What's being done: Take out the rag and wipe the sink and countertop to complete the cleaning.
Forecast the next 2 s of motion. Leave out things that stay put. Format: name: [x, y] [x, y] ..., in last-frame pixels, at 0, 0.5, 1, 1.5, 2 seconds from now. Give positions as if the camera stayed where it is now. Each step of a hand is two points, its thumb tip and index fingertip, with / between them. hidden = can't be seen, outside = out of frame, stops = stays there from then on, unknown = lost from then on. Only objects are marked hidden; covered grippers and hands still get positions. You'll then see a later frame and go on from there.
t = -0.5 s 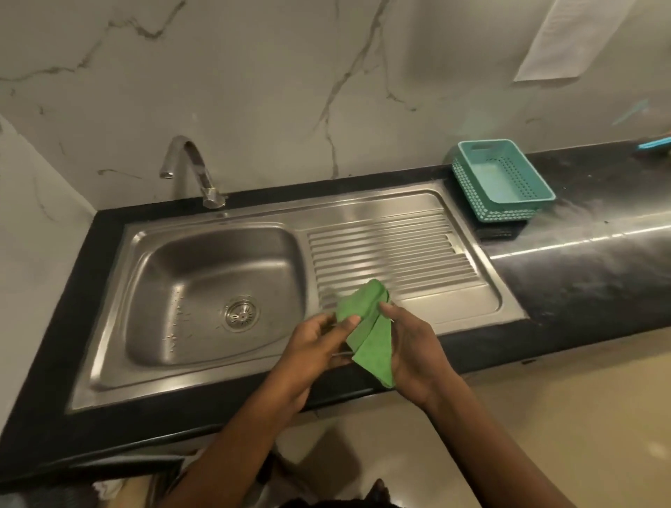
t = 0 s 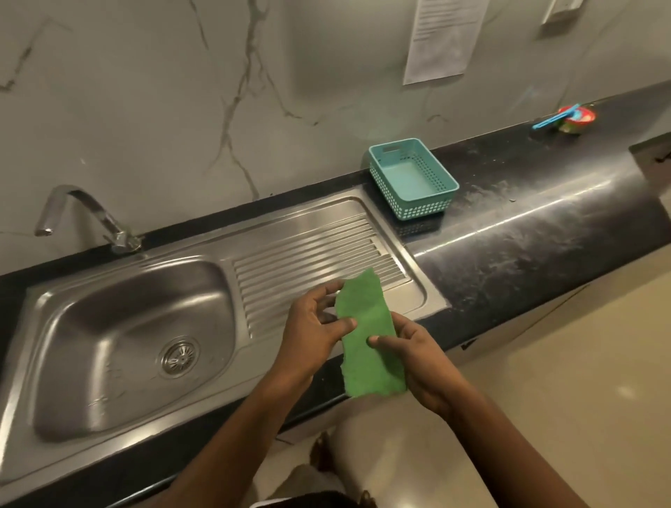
green rag: [369, 335] [408, 269] [434, 192] [420, 163] [411, 184]
left hand: [354, 322]/[346, 283] [385, 258]/[362, 227] [413, 194]/[409, 173] [411, 173]/[401, 158] [398, 170]/[390, 161]
right hand: [373, 339]/[364, 319] [415, 263]/[410, 237] [449, 194]/[435, 165] [432, 163]/[412, 148] [425, 174]/[416, 161]

